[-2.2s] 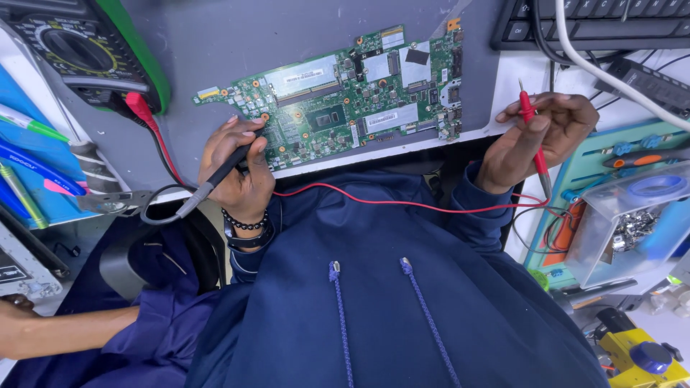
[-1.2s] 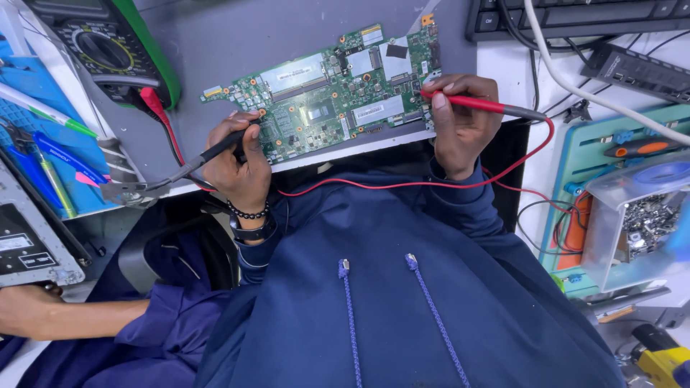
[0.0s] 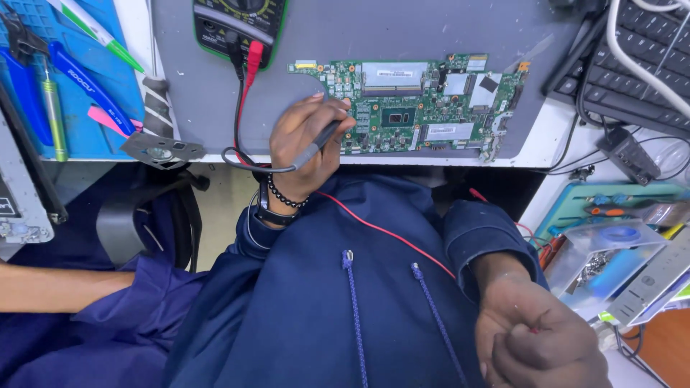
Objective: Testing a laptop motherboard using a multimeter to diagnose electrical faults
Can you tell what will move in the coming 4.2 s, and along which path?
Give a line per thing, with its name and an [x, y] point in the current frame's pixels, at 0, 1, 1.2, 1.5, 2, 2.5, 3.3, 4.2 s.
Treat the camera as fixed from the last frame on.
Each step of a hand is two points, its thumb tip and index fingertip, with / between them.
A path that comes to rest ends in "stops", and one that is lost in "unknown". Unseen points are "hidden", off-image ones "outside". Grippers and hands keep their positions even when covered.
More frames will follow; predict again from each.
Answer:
red multimeter probe: [536, 330] [576, 325] [590, 324] [497, 134] [473, 139] [472, 136] [465, 141] [465, 141]
black multimeter probe: [318, 143] [313, 146] [316, 146] [312, 154] stops
right hand: [495, 354]/[499, 358] [525, 344]/[506, 350] [582, 314]/[585, 318] [492, 122]/[474, 101] [436, 99]/[449, 109] [436, 96]/[444, 105] [431, 99]/[440, 110] [432, 101]/[440, 110]

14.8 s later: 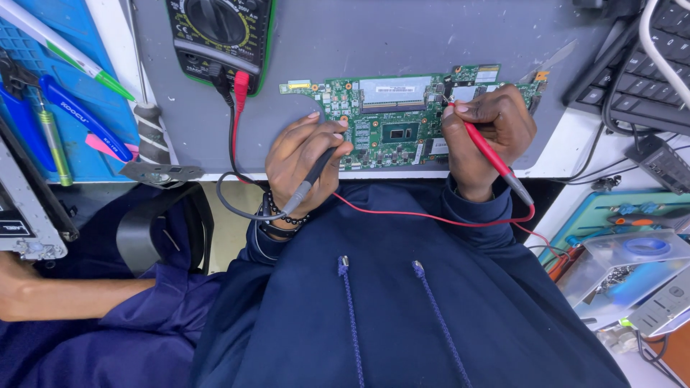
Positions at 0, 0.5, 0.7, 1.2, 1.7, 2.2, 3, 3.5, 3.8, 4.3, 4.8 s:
red multimeter probe: [488, 152] [486, 152] [485, 151] [486, 149] [410, 166] [418, 117] [419, 118] [418, 118] [417, 120] [418, 123] [401, 127]
left hand: [354, 142]/[342, 135] [350, 142]/[340, 137] [342, 145]/[335, 141] stops
right hand: [453, 101]/[462, 114] [452, 101]/[462, 117] [449, 101]/[463, 119] [451, 102]/[464, 119] [358, 141]/[369, 135] [377, 107]/[385, 103] [375, 105]/[378, 99] [379, 108]/[384, 99] [375, 108]/[379, 99] [371, 114]/[376, 103] [352, 107]/[370, 106]

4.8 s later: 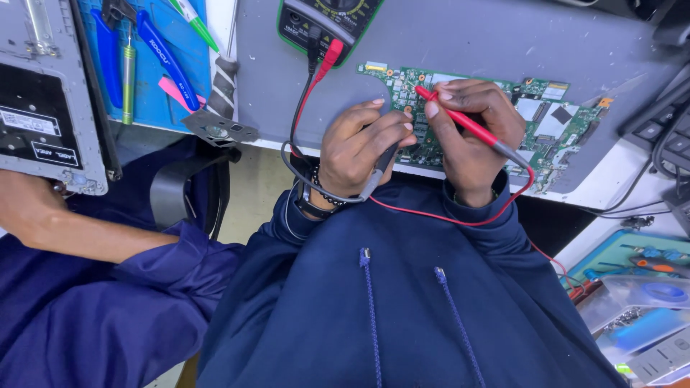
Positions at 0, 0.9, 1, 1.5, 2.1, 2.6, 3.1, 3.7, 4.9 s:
red multimeter probe: [471, 126] [467, 126] [467, 126] [465, 126] [464, 127] [508, 160] [497, 195] [478, 188] [474, 187]
right hand: [427, 99]/[443, 102] [427, 98]/[440, 99] [426, 97]/[439, 99] [426, 97]/[438, 100] [425, 96]/[437, 99] [472, 135]/[484, 138] [458, 168]/[470, 168] [448, 152]/[458, 159] [446, 153]/[456, 162]

